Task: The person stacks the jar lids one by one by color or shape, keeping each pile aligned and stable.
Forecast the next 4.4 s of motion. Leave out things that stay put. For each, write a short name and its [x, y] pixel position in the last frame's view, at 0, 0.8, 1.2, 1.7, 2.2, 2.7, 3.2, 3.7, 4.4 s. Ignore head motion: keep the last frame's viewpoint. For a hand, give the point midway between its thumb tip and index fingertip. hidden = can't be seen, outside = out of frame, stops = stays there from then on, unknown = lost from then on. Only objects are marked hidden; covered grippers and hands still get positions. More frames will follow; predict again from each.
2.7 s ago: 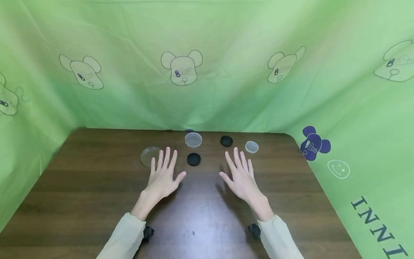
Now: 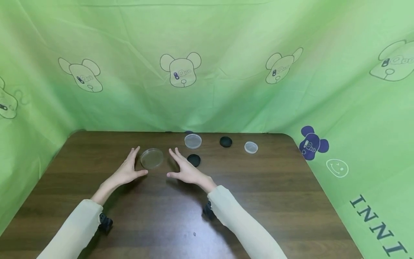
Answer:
large clear lid: [151, 158] [152, 157] [153, 158] [152, 158] [154, 165] [158, 173] [161, 178] stops
left hand: [154, 158] [154, 155] [157, 157] [158, 159] [160, 165] [163, 172] [167, 177] stops
right hand: [179, 161] [170, 155] [169, 157] [169, 157] [171, 164] [175, 172] [179, 177] stops

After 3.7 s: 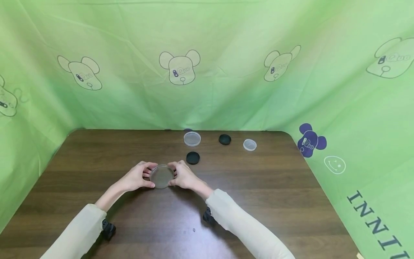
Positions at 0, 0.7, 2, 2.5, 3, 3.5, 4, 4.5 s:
left hand: [167, 175] [168, 174] [165, 173] [166, 166] [168, 158] [170, 147] [178, 142] [188, 138]
right hand: [180, 175] [181, 173] [181, 173] [186, 166] [197, 158] [208, 145] [214, 141] [215, 138]

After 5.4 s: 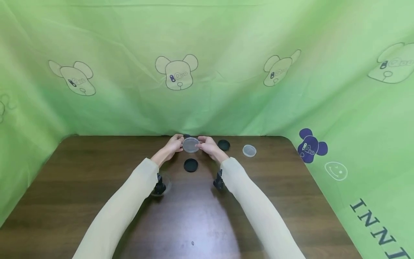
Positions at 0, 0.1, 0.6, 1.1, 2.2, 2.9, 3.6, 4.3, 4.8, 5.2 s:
medium translucent lid: [191, 145] [191, 145] [191, 145] [190, 145] [188, 146] [186, 152] [181, 159] [168, 170] [158, 178] [157, 180]
left hand: [194, 136] [195, 138] [198, 141] [198, 143] [196, 145] [193, 152] [188, 160] [174, 171] [164, 178] [163, 180]
right hand: [207, 142] [207, 142] [206, 143] [206, 142] [202, 145] [201, 151] [197, 160] [184, 170] [173, 176] [172, 178]

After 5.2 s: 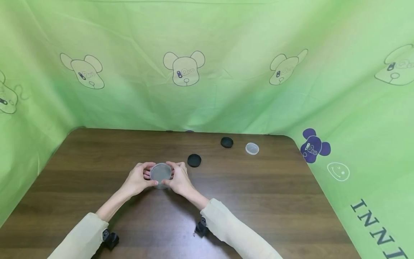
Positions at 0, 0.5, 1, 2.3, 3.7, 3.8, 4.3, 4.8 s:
left hand: [167, 174] [168, 175] [168, 176] [168, 175] [178, 159] [182, 159] [200, 162] [231, 163]
right hand: [175, 172] [175, 173] [176, 174] [177, 172] [208, 162] [212, 162] [231, 160] [251, 153]

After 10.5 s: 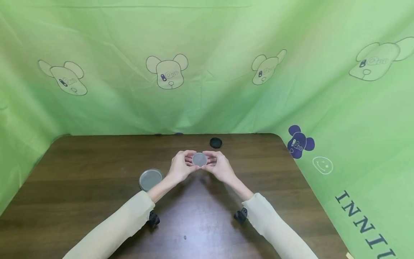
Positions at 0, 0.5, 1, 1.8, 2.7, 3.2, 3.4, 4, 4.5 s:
small translucent lid: [200, 160] [185, 164] [174, 170] [156, 175] [151, 179] stops
left hand: [209, 160] [194, 165] [182, 171] [164, 174] [158, 180] [158, 180] [158, 180] [158, 179] [157, 171]
right hand: [213, 160] [199, 164] [188, 169] [170, 173] [165, 178] [165, 178] [164, 178] [165, 177] [167, 173]

